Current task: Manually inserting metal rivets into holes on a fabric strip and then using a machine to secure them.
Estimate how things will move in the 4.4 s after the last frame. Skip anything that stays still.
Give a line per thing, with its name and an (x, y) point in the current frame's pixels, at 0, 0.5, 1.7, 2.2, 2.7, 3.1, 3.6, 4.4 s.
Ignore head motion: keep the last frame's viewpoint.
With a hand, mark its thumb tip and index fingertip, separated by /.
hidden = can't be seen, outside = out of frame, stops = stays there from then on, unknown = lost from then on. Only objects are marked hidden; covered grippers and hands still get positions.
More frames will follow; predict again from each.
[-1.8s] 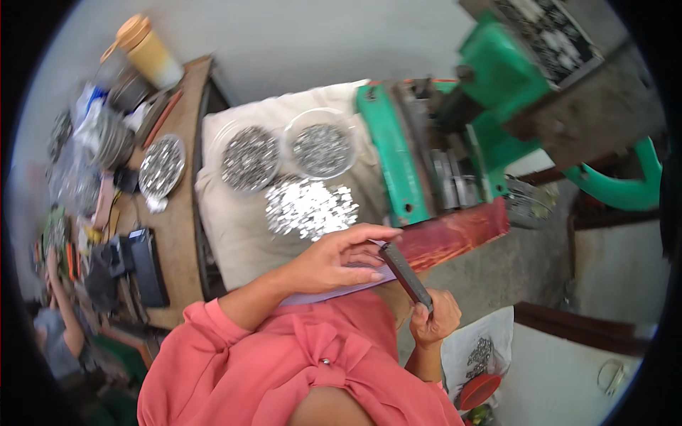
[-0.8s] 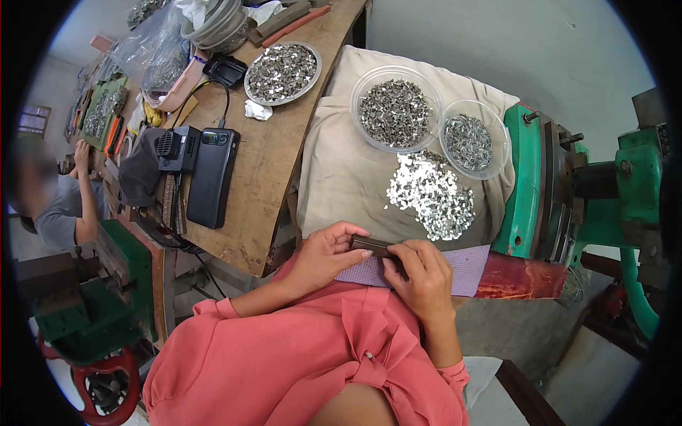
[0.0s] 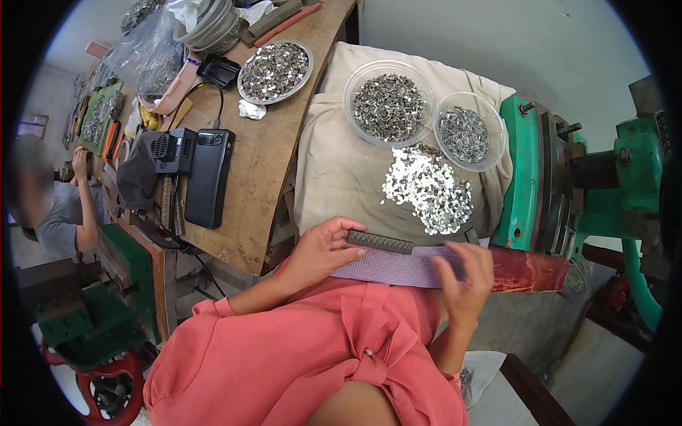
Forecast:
perforated metal jig bar: (380, 243) (377, 241) (368, 252) (372, 234) (370, 216) (368, 205) (392, 87) (398, 241)
left hand: (361, 254)/(365, 230) (358, 251)/(363, 228) (350, 233)/(364, 244) (343, 225)/(356, 231) (336, 209)/(351, 213) (337, 198)/(352, 202) (353, 95)/(374, 89) (376, 217)/(390, 229)
right hand: (435, 260)/(450, 246) (379, 252)/(381, 233) (377, 264)/(376, 243) (424, 252)/(439, 226) (458, 249)/(466, 237) (458, 247)/(464, 237) (459, 244)/(462, 236) (418, 265)/(441, 245)

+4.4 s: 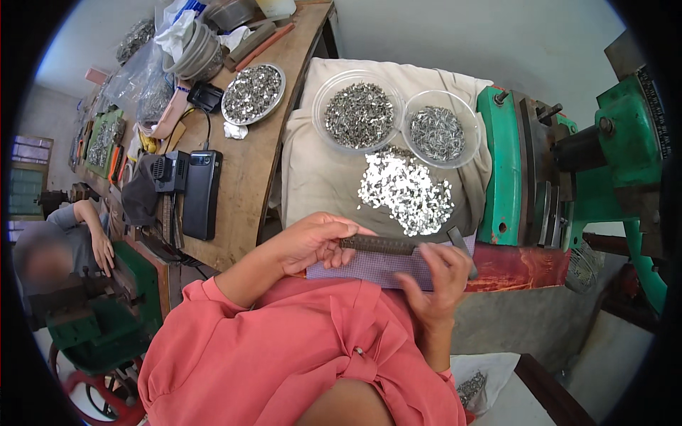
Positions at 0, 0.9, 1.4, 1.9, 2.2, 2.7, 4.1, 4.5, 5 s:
left hand: (354, 223)/(372, 234) (334, 213)/(366, 236) (334, 216)/(364, 236) (351, 256)/(359, 240) (350, 255)/(360, 241) (353, 253)/(356, 245) (331, 202)/(335, 206) (336, 161)/(338, 162) (350, 124)/(351, 128)
right hand: (402, 268)/(421, 246) (384, 266)/(393, 249) (383, 266)/(391, 251) (395, 269)/(401, 255) (395, 270)/(401, 255) stops

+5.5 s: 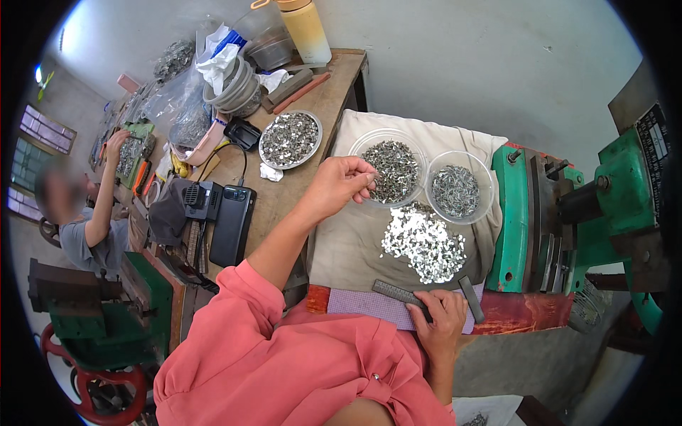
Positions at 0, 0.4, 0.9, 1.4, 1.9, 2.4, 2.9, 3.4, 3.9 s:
left hand: (371, 176)/(374, 176) (357, 182)/(361, 175) (383, 279)/(397, 258) (360, 277)/(367, 267) (380, 271)/(384, 262) (373, 274)/(378, 263) (381, 270)/(380, 262) (383, 271)/(380, 265) (368, 281)/(368, 271)

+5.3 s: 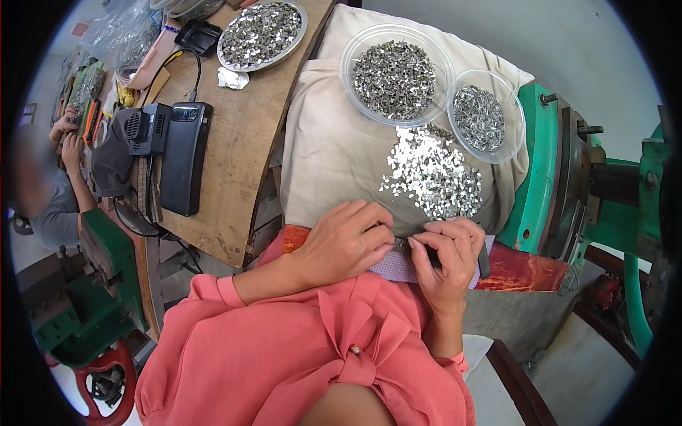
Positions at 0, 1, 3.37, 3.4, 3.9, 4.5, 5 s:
left hand: (383, 249)/(383, 241) (372, 247)/(371, 240) (374, 250)/(375, 236) (375, 250)/(376, 236) (380, 246)/(380, 239) (353, 209)/(356, 201) (366, 217)/(369, 210)
right hand: (412, 242)/(420, 239) (414, 209)/(415, 200) (411, 201)/(409, 187) (409, 200)/(407, 187) (426, 217)/(428, 209) (418, 217)/(424, 213) (417, 253)/(421, 247)

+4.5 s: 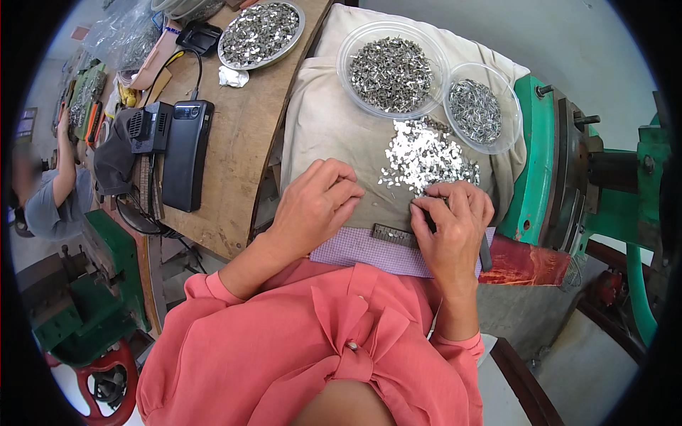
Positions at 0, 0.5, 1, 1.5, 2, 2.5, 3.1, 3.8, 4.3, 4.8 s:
left hand: (353, 203)/(355, 194) (365, 211)/(368, 204) (373, 214)/(369, 207) (374, 238)/(374, 232) (377, 242)/(381, 230) (362, 234)/(367, 217) (375, 185)/(371, 178) (364, 204)/(360, 198) (387, 245)/(386, 238) (386, 249)/(390, 234)
right hand: (417, 210)/(423, 206) (418, 246)/(421, 239) (401, 193)/(402, 185) (399, 194)/(396, 185) (404, 206)/(406, 199) (410, 212)/(405, 205) (414, 211)/(417, 206) (417, 206)/(424, 201) (415, 204)/(418, 201) (414, 240)/(418, 232)

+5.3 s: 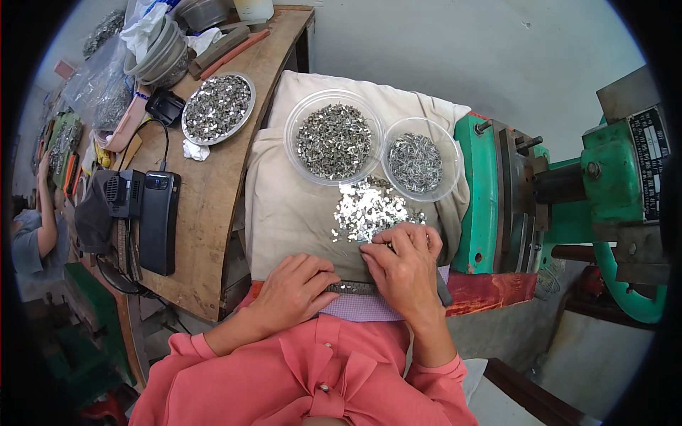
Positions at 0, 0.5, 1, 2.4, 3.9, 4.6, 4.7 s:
left hand: (333, 298)/(333, 282) (340, 292)/(337, 285) (344, 297)/(345, 285) (331, 263)/(325, 258) (354, 293)/(346, 288) (355, 296)/(347, 287) (352, 300)/(347, 286)
right hand: (369, 257)/(368, 250) (365, 269)/(370, 264) (370, 292)/(375, 286) (371, 264)/(371, 260) (374, 263)/(378, 258) (379, 295)/(381, 290) (385, 294)/(387, 288)

